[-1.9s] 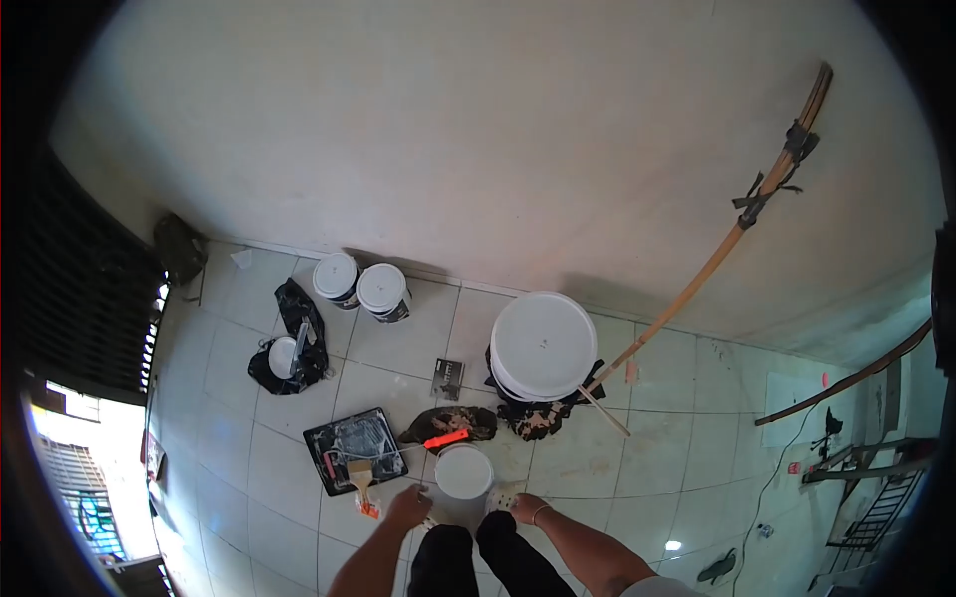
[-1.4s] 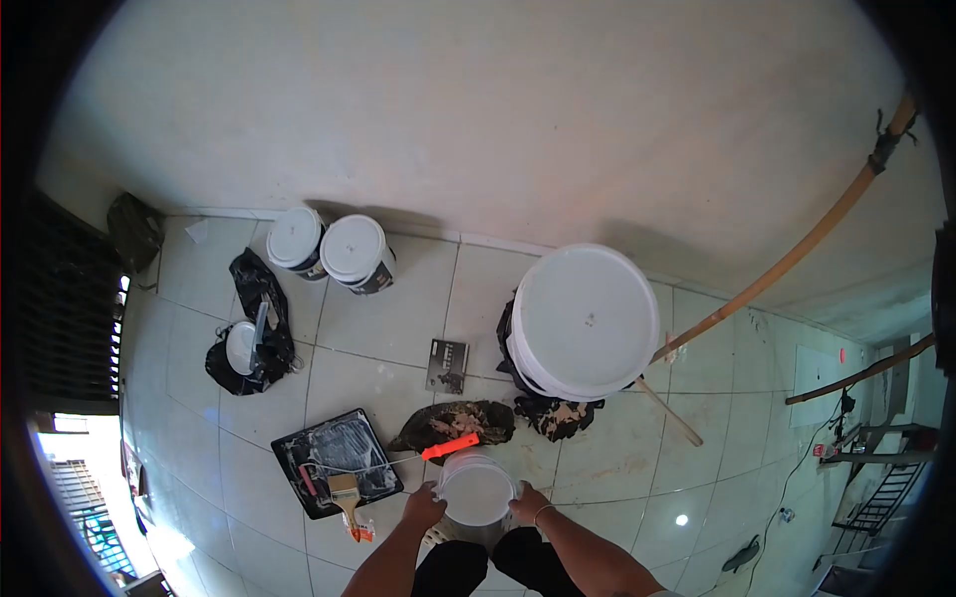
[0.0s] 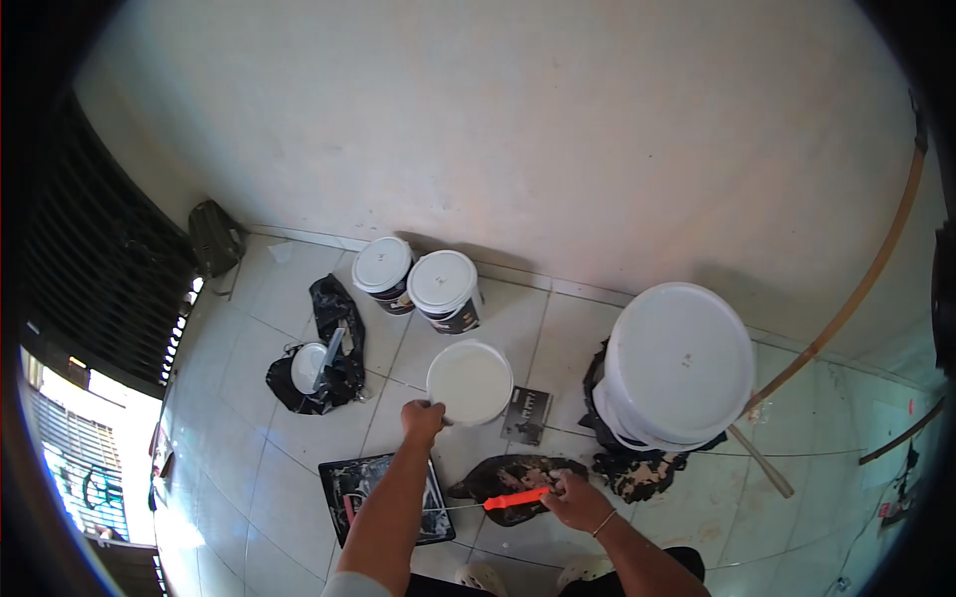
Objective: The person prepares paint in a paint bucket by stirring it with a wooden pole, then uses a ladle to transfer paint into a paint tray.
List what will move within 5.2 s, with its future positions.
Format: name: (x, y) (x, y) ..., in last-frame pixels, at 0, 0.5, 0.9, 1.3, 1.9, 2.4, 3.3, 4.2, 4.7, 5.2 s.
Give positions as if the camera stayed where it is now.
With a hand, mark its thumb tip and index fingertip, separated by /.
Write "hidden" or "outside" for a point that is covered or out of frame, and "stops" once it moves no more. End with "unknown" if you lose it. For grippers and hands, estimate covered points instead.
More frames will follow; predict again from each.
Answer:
small open bucket of white paint: (469, 384) (451, 365) stops
paint roller with orange handle: (484, 504) (484, 504) (484, 504) (484, 504) (484, 504) (486, 511) (516, 397) (487, 377) stops
black paint tray: (364, 493) (364, 493) (364, 493) (364, 493) (364, 493) (364, 493) (364, 493) (386, 496) (394, 497) (469, 485)
camouflage cloth: (518, 482) (518, 482) (518, 482) (518, 482) (518, 482) (518, 482) (518, 482) (518, 482) (517, 493) (582, 485)
left hand: (440, 409)/(438, 412) (428, 391)/(429, 393) (395, 457)/(380, 448) (401, 460)/(389, 446) (422, 501)/(416, 491) (381, 540)/(377, 535) (387, 551)/(377, 549) (349, 532)/(333, 526) (340, 513)/(338, 508) (403, 501)/(399, 490)
right hand: (542, 499)/(554, 478) (548, 497)/(561, 474) (555, 491)/(567, 467) (569, 477)/(574, 473) (579, 437)/(541, 459) (502, 509)/(496, 495) (526, 431)/(554, 400) (538, 442)/(558, 422) (531, 499)/(527, 491) (607, 495)/(607, 489)

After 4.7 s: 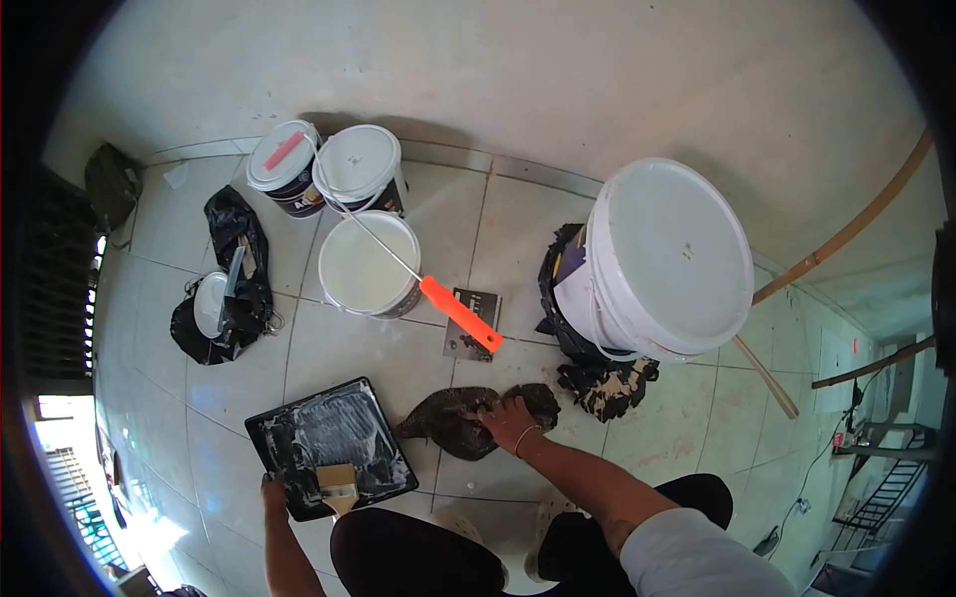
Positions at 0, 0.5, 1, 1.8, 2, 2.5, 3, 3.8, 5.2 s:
black paint tray: (332, 446) (417, 419) (507, 407) (521, 405) (521, 405) (521, 405) (525, 409) (514, 409) (532, 407)
wide paintbrush with wooden handle: (339, 493) (339, 493) (339, 493) (495, 446) (496, 447) (521, 451) (564, 405) (517, 389) (495, 371)
camouflage cloth: (472, 419) (549, 402) (631, 430) (651, 435) stops
left hand: (279, 476)/(276, 470) (342, 451)/(335, 436) (425, 420)/(416, 401) (433, 394)/(427, 382) (443, 408)/(436, 391) (448, 400)/(431, 393) (466, 374)/(444, 363) (446, 392)/(441, 385) (449, 393)/(448, 385)
right hand: (490, 425)/(483, 415) (579, 413)/(576, 405) (650, 438)/(653, 434) (495, 482)/(519, 458) (490, 485)/(517, 463) (539, 488)/(551, 459) (594, 434)/(593, 399) (521, 410)/(523, 410) (500, 402)/(502, 402)

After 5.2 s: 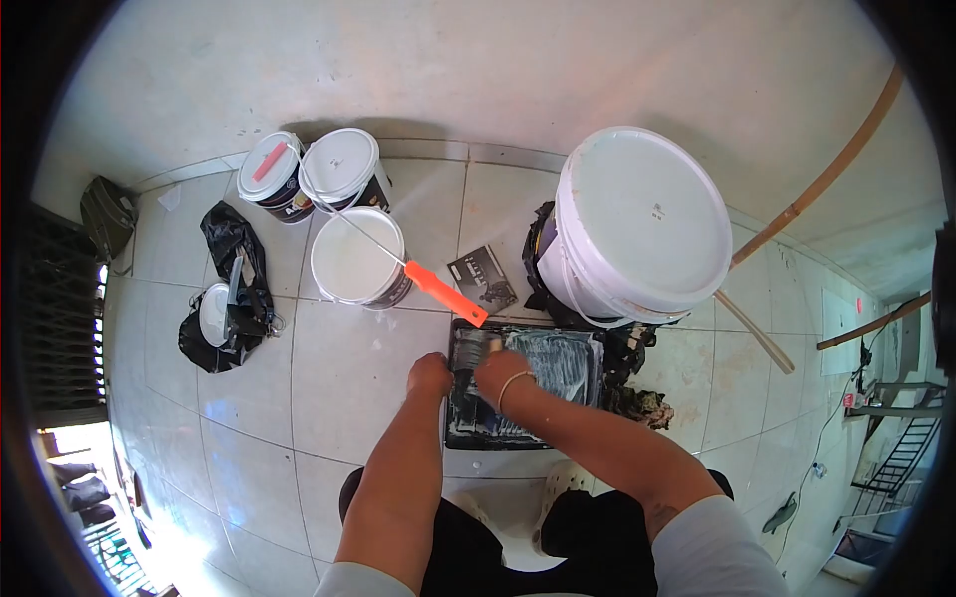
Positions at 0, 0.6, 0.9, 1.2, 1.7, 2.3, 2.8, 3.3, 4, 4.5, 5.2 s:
wide paintbrush with wooden handle: (490, 349) (484, 394) (482, 402) (487, 401) (511, 392) (561, 370) (566, 360) (582, 390) (593, 415) (587, 419) (586, 389)
right hand: (489, 381)/(492, 381) (492, 425)/(495, 424) (488, 433)/(489, 433) (490, 433)/(492, 431) (530, 407)/(531, 407) (573, 390)/(570, 389) (582, 379)/(579, 376) (605, 411)/(598, 402) (613, 433)/(610, 428) (614, 434)/(603, 425) (618, 395)/(611, 397)

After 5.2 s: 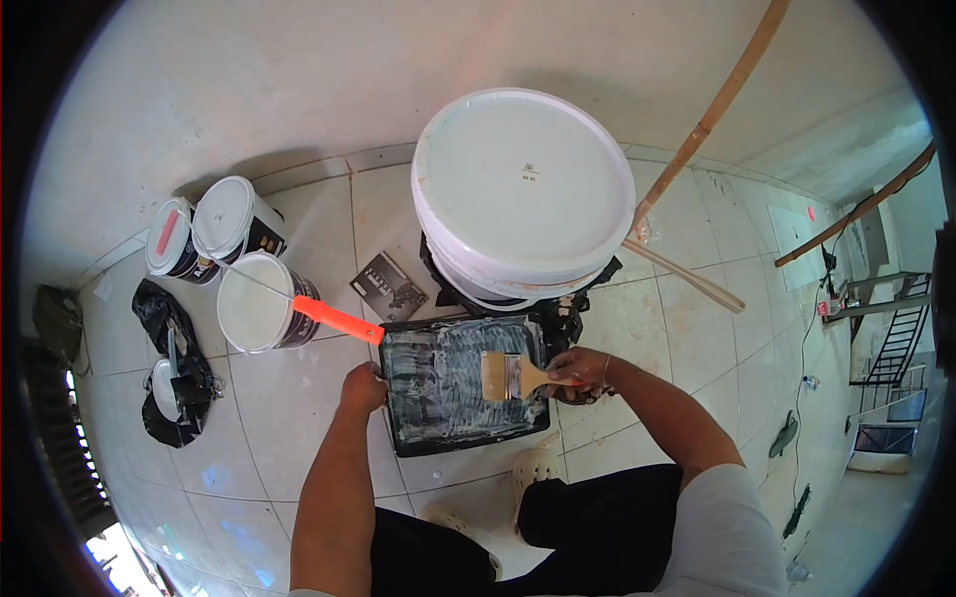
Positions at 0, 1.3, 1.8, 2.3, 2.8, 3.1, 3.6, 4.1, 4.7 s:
large white bucket lid: (524, 184) (531, 160) (161, 242) (251, 479) (266, 466) (265, 470) (265, 478) (262, 461) (262, 461)
long-handled ladle: (681, 273) (635, 254) (601, 213) (565, 177) (577, 178) (570, 161) (557, 174) (572, 167) (587, 164)
left hand: (383, 387)/(380, 381) (421, 164)/(411, 192) (191, 347)/(202, 334) (283, 516)/(295, 519) (302, 511)/(314, 512) (311, 497)/(325, 492) (317, 500)/(325, 484) (330, 493)/(332, 487) (287, 443)/(290, 439)
right hand: (551, 375)/(547, 378) (653, 278)/(663, 265) (683, 280)/(688, 269) (657, 230)/(656, 207) (645, 200)/(643, 196) (654, 180)/(651, 173) (692, 248)/(682, 226) (699, 267)/(693, 234) (685, 302)/(689, 276)

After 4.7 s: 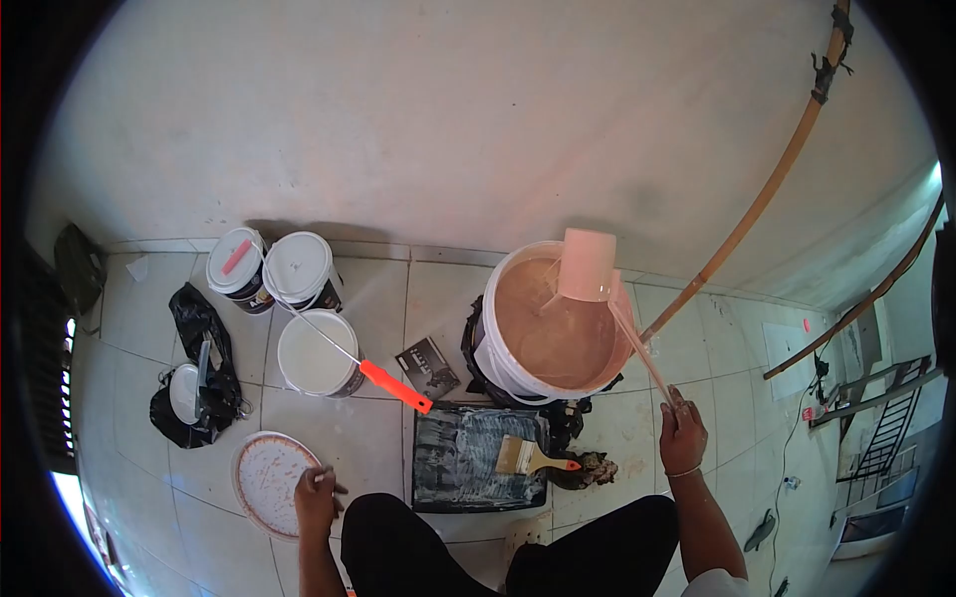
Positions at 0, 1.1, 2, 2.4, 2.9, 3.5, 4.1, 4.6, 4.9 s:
long-handled ladle: (612, 304) (685, 266) (635, 312) (660, 289) (609, 326) (584, 327) (571, 337) (546, 325) (545, 323)
long wooden pole with black ties: (781, 170) (781, 170) (781, 170) (781, 170) (781, 170) (800, 185) hidden (923, 290) (866, 232)
left hand: (331, 475)/(331, 473) (465, 466)/(455, 458) (561, 496)/(541, 480) (655, 468)/(640, 454) (587, 462)/(578, 453) (528, 461)/(533, 468) (505, 462)/(510, 473) (495, 446)/(497, 453) (495, 448)/(501, 452)
right hand: (668, 408)/(673, 390) (700, 404)/(708, 385) (669, 423)/(674, 412) (673, 444)/(679, 424) (593, 485)/(596, 470) (722, 250)/(724, 261) unknown

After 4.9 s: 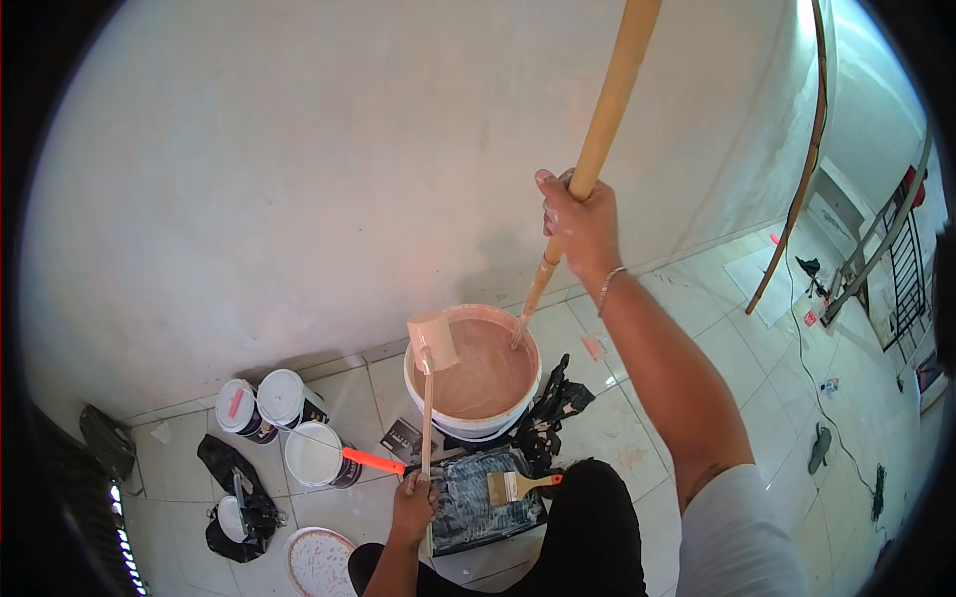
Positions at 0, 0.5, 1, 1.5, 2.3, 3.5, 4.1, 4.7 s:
long wooden pole with black ties: (589, 167) (489, 193) (514, 230) (575, 223) (520, 229) (522, 229) (540, 211) (534, 237)
right hand: (544, 177)/(558, 205) (452, 224)/(464, 241) (456, 301)/(476, 316) (526, 278)/(540, 293) (462, 293)/(476, 308) (463, 295)/(478, 309) (503, 256)/(515, 266) (466, 300)/(479, 314)

